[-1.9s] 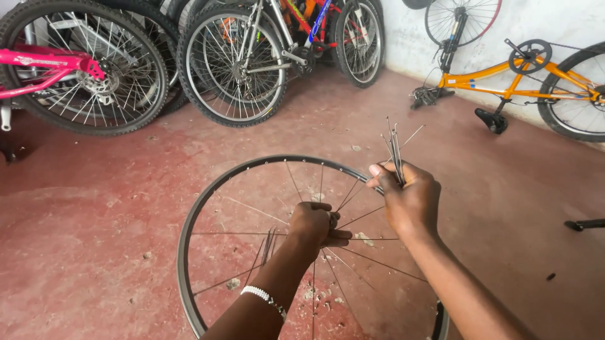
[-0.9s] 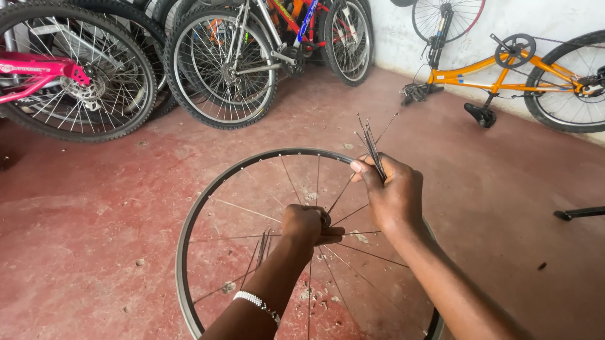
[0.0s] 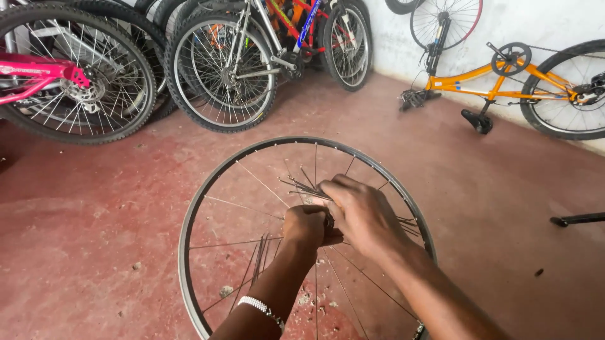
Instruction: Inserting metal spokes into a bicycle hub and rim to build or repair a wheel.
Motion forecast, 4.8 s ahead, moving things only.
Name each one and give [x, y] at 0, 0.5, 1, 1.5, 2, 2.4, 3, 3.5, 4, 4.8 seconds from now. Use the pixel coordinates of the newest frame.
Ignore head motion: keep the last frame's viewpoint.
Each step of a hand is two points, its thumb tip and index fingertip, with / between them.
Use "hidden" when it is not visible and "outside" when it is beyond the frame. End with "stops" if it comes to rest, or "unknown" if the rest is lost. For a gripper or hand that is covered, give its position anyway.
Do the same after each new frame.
spoked bicycle wheel without a tire: [314, 240] [329, 237] [337, 233] [318, 228] [318, 237] [316, 244] [311, 243] [315, 236] [311, 244] [307, 240]
bunch of thin metal spokes: [342, 200] [360, 207] [364, 215] [403, 204] [377, 240] [363, 246] [382, 215] [362, 223] [384, 194] [385, 179]
left hand: [327, 213]/[332, 208] [323, 209]/[329, 207] [326, 207]/[333, 205] [315, 203]/[323, 204] [324, 204]/[325, 209] [321, 206]/[324, 212] [312, 205]/[315, 209] [313, 199]/[317, 203] [306, 213]/[303, 205] [307, 220]/[309, 207]
right hand: [331, 197]/[323, 202] [343, 213]/[342, 213] [350, 218]/[348, 219] [377, 198]/[375, 199] [351, 201]/[351, 206] [335, 219]/[331, 234] [356, 218]/[360, 219] [332, 238]/[338, 234] [357, 189]/[358, 188] [367, 172]/[363, 172]

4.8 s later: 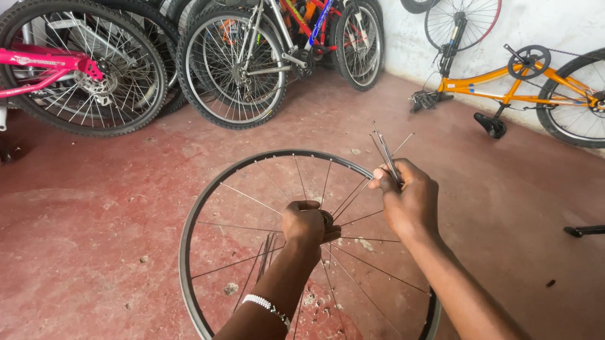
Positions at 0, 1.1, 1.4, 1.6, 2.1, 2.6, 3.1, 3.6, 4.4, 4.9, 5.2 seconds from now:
spoked bicycle wheel without a tire: [316, 241] [320, 241] [326, 240] [329, 240] [325, 242] [310, 241] [331, 256] [325, 249] [325, 252] [327, 257] [336, 254]
bunch of thin metal spokes: [398, 181] [368, 196] [363, 204] [362, 200] [358, 207] [353, 216] [372, 211] [401, 196] [397, 208] [380, 234] [375, 231]
left hand: [316, 220]/[318, 207] [326, 217]/[319, 205] [332, 215]/[322, 203] [330, 214]/[322, 203] [333, 216]/[330, 207] [299, 214]/[311, 221] [317, 225]/[315, 228] [322, 221]/[329, 226] [328, 255]/[316, 249] [328, 264]/[317, 246] [321, 231]/[320, 233]
right hand: [380, 174]/[376, 174] [349, 194]/[346, 193] [350, 203]/[350, 209] [351, 197]/[350, 203] [350, 206]/[347, 214] [341, 224]/[338, 224] [358, 207]/[354, 221] [386, 196]/[383, 211] [381, 200]/[377, 215] [363, 215]/[358, 224] [362, 211]/[360, 216]

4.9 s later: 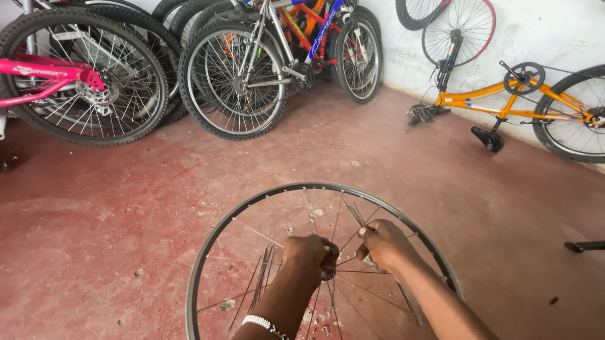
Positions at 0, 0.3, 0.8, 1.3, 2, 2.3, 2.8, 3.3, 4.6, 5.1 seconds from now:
spoked bicycle wheel without a tire: [325, 272] [335, 269] [337, 269] [327, 275] [333, 271] [325, 274] [323, 269] [325, 266] [321, 263] [315, 264]
bunch of thin metal spokes: [380, 248] [375, 246] [359, 251] [358, 257] [357, 262] [369, 252] [363, 246] [388, 213] [364, 226] [366, 202]
left hand: [326, 279]/[316, 260] [320, 245]/[319, 247] [329, 242]/[345, 237] [332, 239]/[336, 249] [331, 240]/[334, 245] [329, 238]/[331, 241] [324, 231]/[326, 234] [320, 238]/[329, 231] [318, 235]/[325, 228] [312, 237]/[327, 223]
right hand: [362, 229]/[357, 239] [361, 226]/[360, 230] [339, 230]/[339, 242] [337, 237]/[337, 250] [339, 237]/[343, 256] [349, 235]/[354, 249] [341, 258]/[343, 253] [361, 206]/[365, 201] [337, 229]/[333, 219] [354, 190]/[344, 199]

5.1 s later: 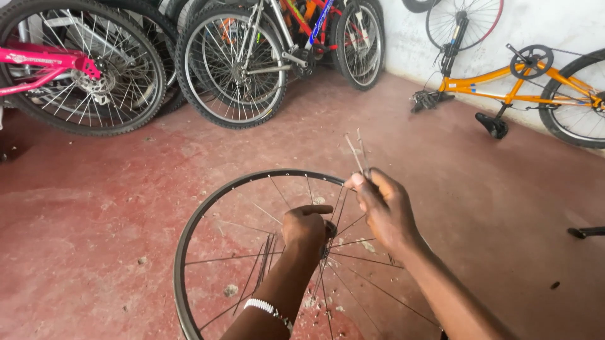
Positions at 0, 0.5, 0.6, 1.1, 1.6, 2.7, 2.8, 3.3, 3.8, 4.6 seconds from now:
spoked bicycle wheel without a tire: [318, 254] [320, 259] [323, 255] [331, 261] [330, 262] [324, 260] stops
bunch of thin metal spokes: [370, 191] [380, 209] [376, 213] [397, 191] [392, 190] [363, 184] [354, 192] [356, 190] [367, 178] [362, 181]
left hand: [314, 227]/[330, 213] [315, 226]/[329, 217] [318, 226]/[328, 219] [328, 234]/[334, 225] [327, 235]/[337, 229] [326, 230]/[332, 228] [326, 227]/[330, 224] [320, 226]/[321, 223] stops
right hand: [357, 178]/[347, 188] [372, 184]/[362, 192] [370, 189]/[358, 195] [413, 170]/[396, 165] [404, 170]/[386, 168] [354, 181]/[346, 190] [340, 189]/[336, 197] [351, 190]/[338, 185] [364, 179]/[350, 177] [355, 184]/[348, 183]

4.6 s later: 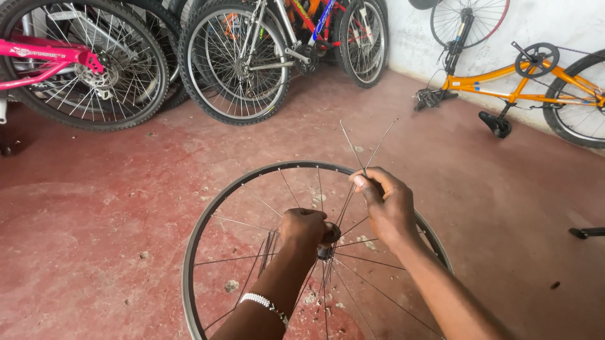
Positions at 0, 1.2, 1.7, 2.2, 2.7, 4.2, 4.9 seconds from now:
bunch of thin metal spokes: [366, 174] [357, 179] [382, 167] [372, 172] [359, 177] [362, 172] [337, 196]
right hand: [358, 177]/[351, 176] [349, 181]/[341, 180] [375, 168]/[365, 170] [366, 174]/[357, 178] [351, 184]/[346, 184] [358, 180]/[347, 174] [335, 203]/[326, 204]

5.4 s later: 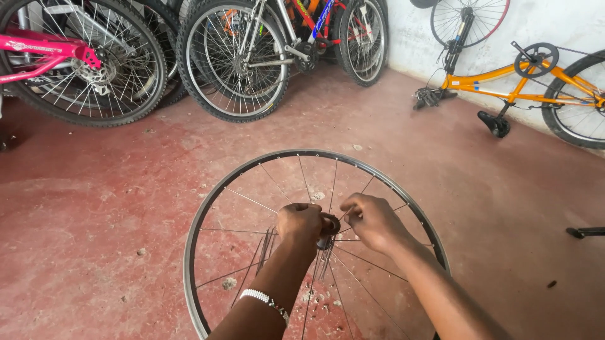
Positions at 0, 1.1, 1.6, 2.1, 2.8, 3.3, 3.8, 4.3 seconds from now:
spoked bicycle wheel without a tire: [321, 243] [308, 238] [310, 235] [315, 223] [338, 235] [343, 243] stops
left hand: [316, 210]/[318, 210] [316, 219]/[307, 212] [316, 204]/[312, 204] [307, 189]/[307, 189] [337, 225]/[330, 220] [345, 229]/[342, 223] [344, 230]/[342, 224] [340, 235]/[335, 241]
right hand: [349, 217]/[340, 210] [421, 227]/[424, 245] [445, 231]/[446, 238] [305, 241]/[322, 194] [347, 248]/[344, 246] [350, 266]/[354, 249] [358, 286]/[382, 258] [347, 304]/[351, 291]

